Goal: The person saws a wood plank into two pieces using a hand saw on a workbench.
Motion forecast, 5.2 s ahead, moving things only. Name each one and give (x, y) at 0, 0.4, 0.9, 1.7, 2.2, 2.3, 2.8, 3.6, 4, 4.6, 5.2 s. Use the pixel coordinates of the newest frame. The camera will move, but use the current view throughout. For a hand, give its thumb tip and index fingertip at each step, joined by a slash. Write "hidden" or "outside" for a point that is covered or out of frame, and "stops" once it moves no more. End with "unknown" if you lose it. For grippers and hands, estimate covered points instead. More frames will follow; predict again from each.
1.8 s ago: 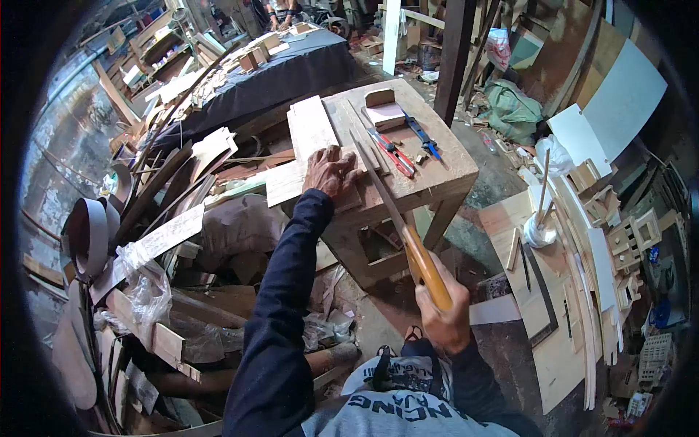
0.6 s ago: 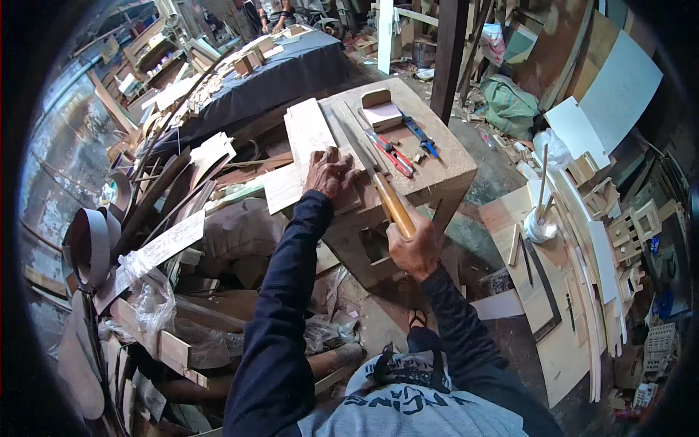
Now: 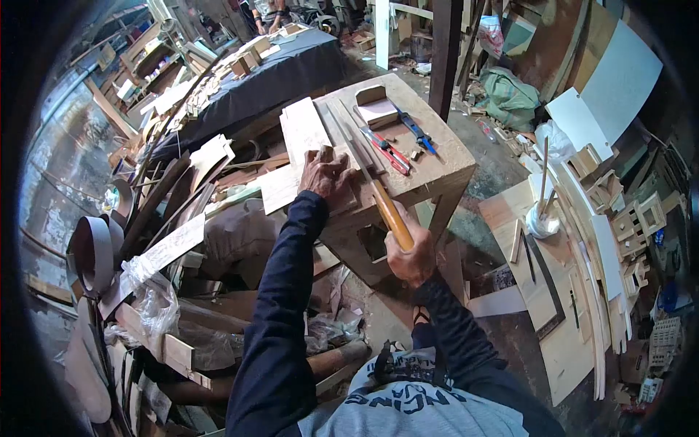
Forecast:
hand saw with orange wooden handle: (368, 177) (400, 241) (392, 220) (381, 202) (397, 231) (379, 196) (392, 224) (372, 198) (403, 248) (373, 198) (379, 208)
light wood plank: (307, 178) (306, 178) (305, 178) (306, 179) (306, 179) (306, 179) (307, 180) (308, 192) stops
left hand: (351, 173)/(345, 159) (350, 175)/(346, 160) (348, 171)/(346, 157) (348, 174)/(346, 163) (346, 172)/(343, 160) (347, 171)/(345, 159) (351, 172)/(346, 160) (356, 191)/(351, 176) stops
right hand: (395, 238)/(398, 204) (434, 309)/(438, 272) (426, 289)/(429, 250) (410, 266)/(410, 230) (427, 295)/(430, 261) (410, 258)/(410, 224) (418, 293)/(423, 255) (396, 256)/(397, 220) (435, 319)/(439, 282) (392, 247)/(399, 220) (402, 262)/(405, 243)

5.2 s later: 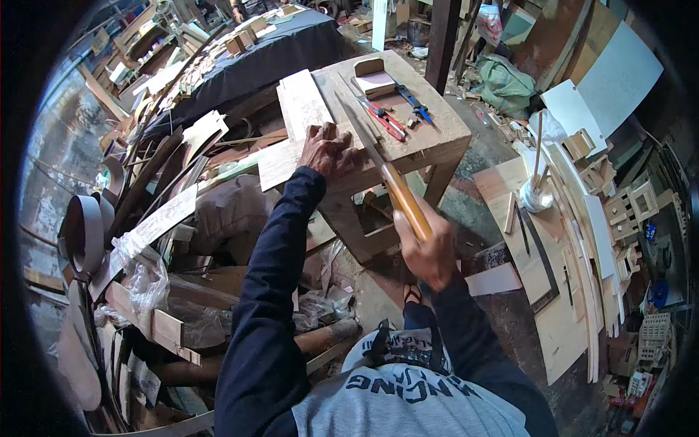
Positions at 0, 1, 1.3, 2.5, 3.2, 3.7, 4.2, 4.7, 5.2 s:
hand saw with orange wooden handle: (379, 162) (375, 153) (404, 205) (396, 192) (377, 163) (369, 149) (369, 141) (376, 152) (374, 150)
right hand: (401, 215)/(403, 198) (397, 206)/(404, 180) (429, 275)/(438, 242) (421, 256)/(428, 224) (401, 219)/(404, 195) (391, 199)/(397, 174) (388, 192)/(393, 168) (392, 206)/(403, 180) (393, 204)/(399, 181)

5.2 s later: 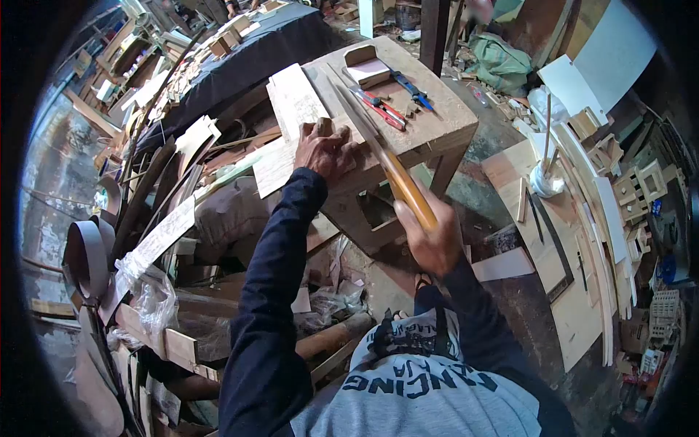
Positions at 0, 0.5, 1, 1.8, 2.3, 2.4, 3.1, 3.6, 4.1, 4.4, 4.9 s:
hand saw with orange wooden handle: (377, 149) (396, 176) (411, 202) (454, 219) (436, 174) (433, 168) (430, 144) (427, 130) (423, 134) (424, 139) (405, 152)
light wood plank: (301, 156) (302, 157) (303, 156) (308, 154) (314, 147) (315, 148) (308, 147) (300, 132) (303, 143) (304, 144) (302, 131)
left hand: (346, 145)/(346, 132) (349, 146)/(345, 133) (349, 145)/(346, 129) (352, 143)/(343, 127) (332, 126)/(323, 115) (326, 124)/(319, 114) (335, 137)/(304, 100) (335, 118)/(323, 103) (334, 133)/(331, 115) (334, 133)/(332, 117) (332, 105)/(319, 103)
right hand: (403, 208)/(407, 180) (425, 246)/(436, 209) (441, 270)/(450, 233) (516, 321)/(497, 340) (514, 244)/(498, 265) (513, 235)/(486, 240) (509, 203)/(509, 239) (501, 203)/(497, 239) (489, 210)/(484, 247) (488, 217)/(480, 252) (475, 250)/(466, 274)

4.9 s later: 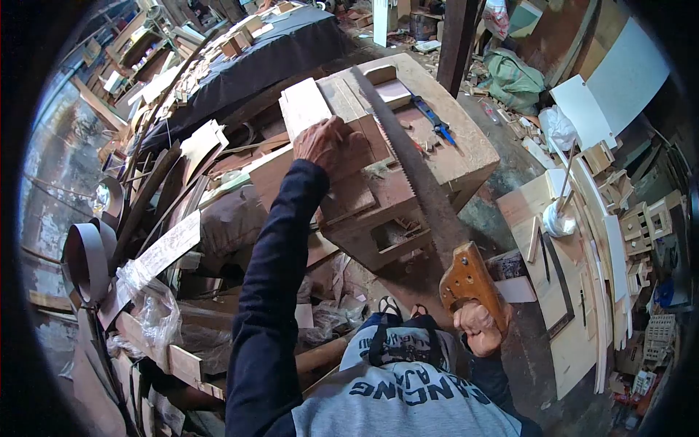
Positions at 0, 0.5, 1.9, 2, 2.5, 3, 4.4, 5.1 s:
hand saw with orange wooden handle: (430, 201) (432, 221) (451, 250) (450, 251) (448, 260) (449, 266) (442, 264) (417, 219)
light wood plank: (319, 161) (319, 169) (320, 167) (322, 169) (320, 185) (319, 181) (313, 178) (311, 177)
left hand: (353, 135)/(338, 130) (360, 170)/(343, 143) (347, 155)/(336, 148) (354, 158)/(347, 145) (362, 170)/(346, 146) (360, 152)/(345, 146) (351, 138)/(340, 139) (348, 143)/(341, 135)
right hand: (491, 309)/(478, 327) (467, 305)/(470, 280) (476, 321)/(485, 286) (477, 324)/(481, 292) (475, 327)/(480, 297) (479, 344)/(486, 306) (471, 334)/(478, 304) (439, 280)/(447, 249)

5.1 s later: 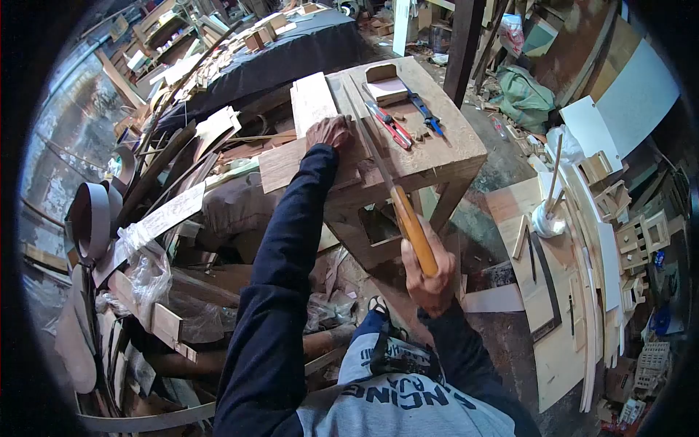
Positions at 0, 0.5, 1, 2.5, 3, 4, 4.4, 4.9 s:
hand saw with orange wooden handle: (390, 184) (388, 175) (381, 163) (379, 162) (385, 177) (378, 160) (370, 152) (370, 152)
left hand: (345, 129)/(340, 122) (347, 122)/(342, 124) (349, 129)/(342, 126) (349, 122)/(344, 120) (346, 117)/(341, 118) (347, 118)/(341, 117) (346, 115)/(342, 117) (356, 150)/(346, 130)
right hand: (407, 244)/(418, 215) (408, 239)/(416, 211) (396, 223)/(407, 195) (393, 218)/(404, 188) (403, 241)/(413, 210) (388, 223)/(404, 191) (382, 205)/(394, 178) (387, 203)/(391, 176)

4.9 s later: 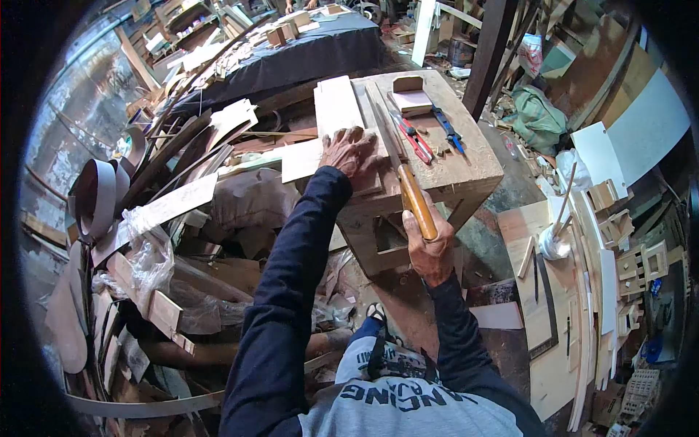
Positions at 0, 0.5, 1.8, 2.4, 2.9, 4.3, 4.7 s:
hand saw with orange wooden handle: (399, 164) (424, 234) (415, 187) (404, 189) (411, 199) (411, 193) (416, 206)
right hand: (410, 215)/(416, 189) (443, 307)/(451, 279) (426, 244)/(436, 217) (419, 258)/(436, 228) (433, 272)/(448, 246) (420, 261)/(435, 237) (430, 276)/(443, 249)

